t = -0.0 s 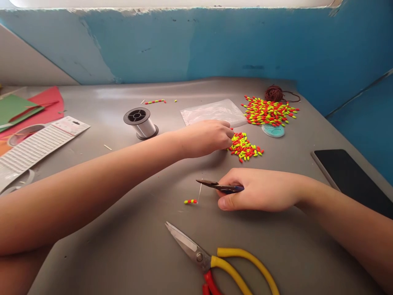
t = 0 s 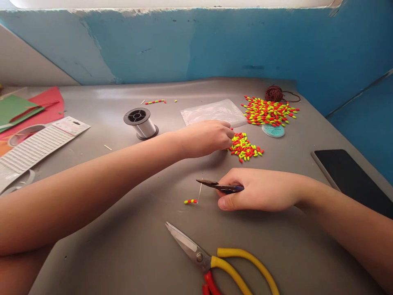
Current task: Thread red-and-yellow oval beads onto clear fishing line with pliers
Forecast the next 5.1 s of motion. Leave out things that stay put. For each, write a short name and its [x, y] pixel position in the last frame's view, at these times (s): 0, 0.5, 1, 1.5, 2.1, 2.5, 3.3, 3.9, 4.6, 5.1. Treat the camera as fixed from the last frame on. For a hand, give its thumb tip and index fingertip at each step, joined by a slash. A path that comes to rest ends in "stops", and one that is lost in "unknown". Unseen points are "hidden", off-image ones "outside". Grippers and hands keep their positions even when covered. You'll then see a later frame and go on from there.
dark pliers with blue handles: [226, 188] [226, 186] [230, 171] [226, 172] [228, 179] [223, 198] [223, 196] [223, 195] [224, 192] [226, 183]
fishing line strung with red and yellow beads: [192, 202] [191, 201] [190, 187] [187, 186] [184, 184] [178, 213] [179, 212] [179, 212] [177, 206] [172, 203]
yellow oval bead: hidden hidden [187, 161] [191, 173] [187, 166] [192, 173] [193, 175] [194, 177] stops
left hand: [220, 142]/[219, 153] [224, 143]/[219, 153] [190, 162]/[185, 167] [196, 174]/[189, 179] [190, 167]/[186, 171] [194, 174]/[190, 177] [194, 177]/[190, 179] [198, 180]/[192, 183] stops
right hand: [218, 204]/[235, 207] [218, 204]/[235, 206] [215, 180]/[237, 182] [214, 178]/[227, 186] [215, 187]/[233, 193] [221, 204]/[235, 204] [220, 201]/[236, 201] [223, 202]/[237, 200] [217, 202]/[235, 202] [213, 198]/[235, 198]

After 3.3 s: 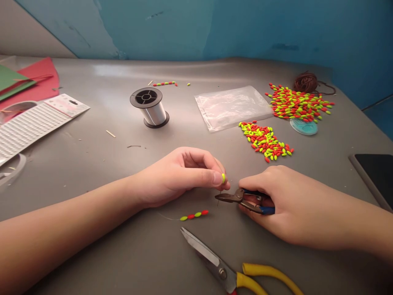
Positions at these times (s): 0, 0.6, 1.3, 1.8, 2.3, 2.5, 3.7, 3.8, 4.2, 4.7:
dark pliers with blue handles: [249, 201] [249, 200] [251, 196] [257, 187] [253, 191] [254, 192] [255, 173] stops
fishing line strung with red and yellow beads: [195, 216] [195, 215] [197, 211] [195, 210] [194, 212] [195, 211] [202, 193] [202, 193] [203, 191] [204, 190]
yellow oval bead: [223, 177] [224, 179] [223, 181] [222, 181] [223, 186] [224, 186] hidden hidden hidden hidden
left hand: [225, 180]/[220, 182] [230, 184]/[220, 186] [230, 182]/[219, 187] [231, 185]/[218, 188] [229, 188]/[217, 189] [232, 188]/[218, 189] [222, 162]/[214, 175] stops
right hand: [245, 206]/[269, 209] [249, 208]/[272, 209] [243, 207]/[268, 211] [240, 203]/[268, 207] [239, 201]/[269, 210] [238, 202]/[270, 210] [234, 201]/[244, 201] [233, 199]/[248, 202] [233, 196]/[244, 201] [231, 189]/[251, 198]

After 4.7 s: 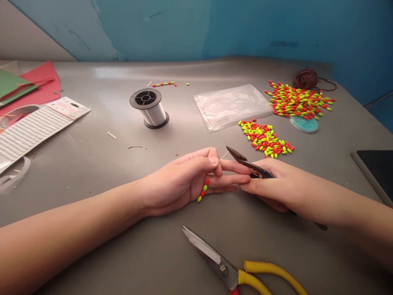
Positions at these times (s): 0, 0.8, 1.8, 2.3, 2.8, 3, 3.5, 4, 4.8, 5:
dark pliers with blue handles: [255, 168] [257, 161] [257, 159] [258, 156] [259, 156] [259, 156] [261, 152] [261, 152] [262, 149] [263, 149]
fishing line strung with red and yellow beads: [204, 189] [202, 180] [204, 172] [210, 173] [210, 174] [210, 174] [215, 168] [215, 169] [219, 166] [220, 165]
yellow oval bead: hidden hidden [213, 160] [218, 160] [220, 162] [220, 161] [224, 156] [225, 157] [229, 153] [229, 152]
left hand: [223, 160]/[210, 175] [221, 157]/[210, 175] [204, 191]/[228, 159] [205, 190]/[228, 161] [208, 191]/[231, 160] [204, 190]/[230, 162] [201, 195]/[233, 163] [216, 172]/[235, 163] [214, 177]/[231, 166] [212, 177]/[230, 166]
right hand: [231, 188]/[251, 197] [240, 183]/[260, 184] [238, 179]/[260, 178] [239, 177]/[262, 176] [238, 173]/[257, 176] [237, 173]/[255, 176] [240, 173]/[264, 173] [239, 170]/[264, 171] [241, 164]/[271, 172] [242, 162]/[271, 171]

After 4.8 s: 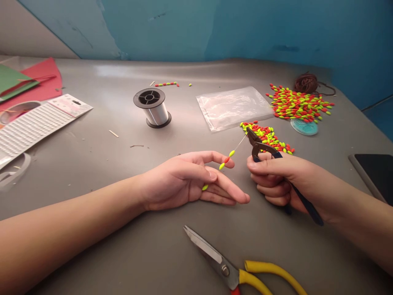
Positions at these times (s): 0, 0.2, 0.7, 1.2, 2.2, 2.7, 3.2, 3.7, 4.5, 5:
dark pliers with blue handles: [265, 150] [265, 150] [265, 149] [264, 152] [266, 148] [262, 156] [264, 153] [264, 151] [261, 156] [259, 161]
fishing line strung with red and yellow beads: [222, 166] [222, 165] [223, 165] [219, 168] [220, 173] [214, 185] [215, 182] [217, 179] [213, 185] [213, 192]
yellow oval bead: [232, 153] [232, 152] [233, 152] [230, 156] [235, 150] [227, 161] [229, 158] [233, 154] [226, 162] [225, 167]
left hand: [217, 177]/[234, 166] [216, 176]/[233, 166] [215, 179]/[235, 170] [222, 166]/[242, 172] [221, 170]/[238, 192] [223, 161]/[239, 180] [223, 166]/[236, 184] [223, 167]/[236, 186] [223, 159]/[241, 178] [224, 163]/[236, 182]
right hand: [244, 164]/[273, 173] [244, 163]/[272, 172] [244, 166]/[274, 173] [242, 167]/[266, 173] [245, 164]/[275, 173] [239, 175]/[261, 175] [241, 176]/[265, 175] [241, 167]/[270, 171] [237, 175]/[262, 176] [237, 182]/[255, 181]

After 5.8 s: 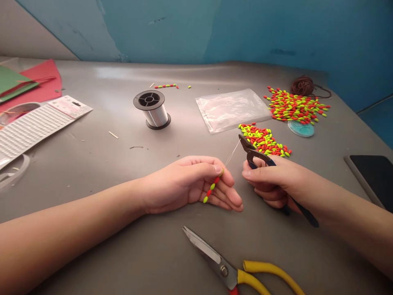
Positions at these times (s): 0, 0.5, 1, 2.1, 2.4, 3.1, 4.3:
dark pliers with blue handles: [260, 157] [255, 176] [256, 182] [247, 207] [249, 202] [262, 190] [258, 188]
fishing line strung with red and yellow beads: [212, 187] [207, 202] [209, 201] [208, 222] [207, 219] [213, 204] [213, 202]
yellow oval bead: [219, 176] [212, 189] [215, 190] [219, 213] [218, 209] [223, 196] [222, 192]
left hand: [224, 165]/[233, 185] [226, 168]/[227, 183] [226, 168]/[229, 174] [249, 142]/[248, 150] [251, 143]/[247, 148] [237, 159]/[219, 165] [237, 158]/[217, 167]
right hand: [236, 178]/[259, 177] [235, 190]/[252, 199] [242, 194]/[261, 202] [264, 218]/[271, 218] [263, 215]/[273, 215] [253, 206]/[276, 200] [248, 201]/[266, 204]

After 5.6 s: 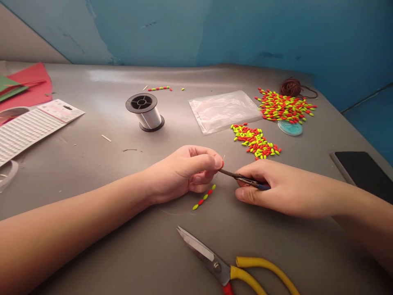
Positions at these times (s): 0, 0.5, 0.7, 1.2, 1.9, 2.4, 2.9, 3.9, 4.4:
dark pliers with blue handles: [249, 181] [254, 173] [253, 177] [251, 167] [248, 170] [248, 165] [248, 165] [251, 157] [251, 156]
fishing line strung with red and yellow beads: [206, 197] [205, 195] [206, 195] [206, 188] [201, 196] [199, 193] [199, 192] [200, 184] [197, 183]
yellow oval bead: [214, 187] [214, 185] [216, 186] [213, 179] [207, 185] [204, 181] [204, 181] [206, 170] [207, 168]
left hand: [227, 162]/[210, 172] [225, 164]/[206, 171] [228, 167]/[215, 173] [225, 151]/[227, 167] [228, 161]/[222, 173] [225, 162]/[213, 170] [223, 160]/[213, 172] [221, 159]/[210, 176] [221, 158]/[211, 176]
right hand: [234, 200]/[253, 201] [241, 198]/[249, 190] [237, 199]/[252, 197] [231, 186]/[252, 190] [229, 190]/[238, 195] [231, 189]/[243, 192] [229, 191]/[243, 193] [229, 179]/[238, 181] [227, 179]/[231, 178]

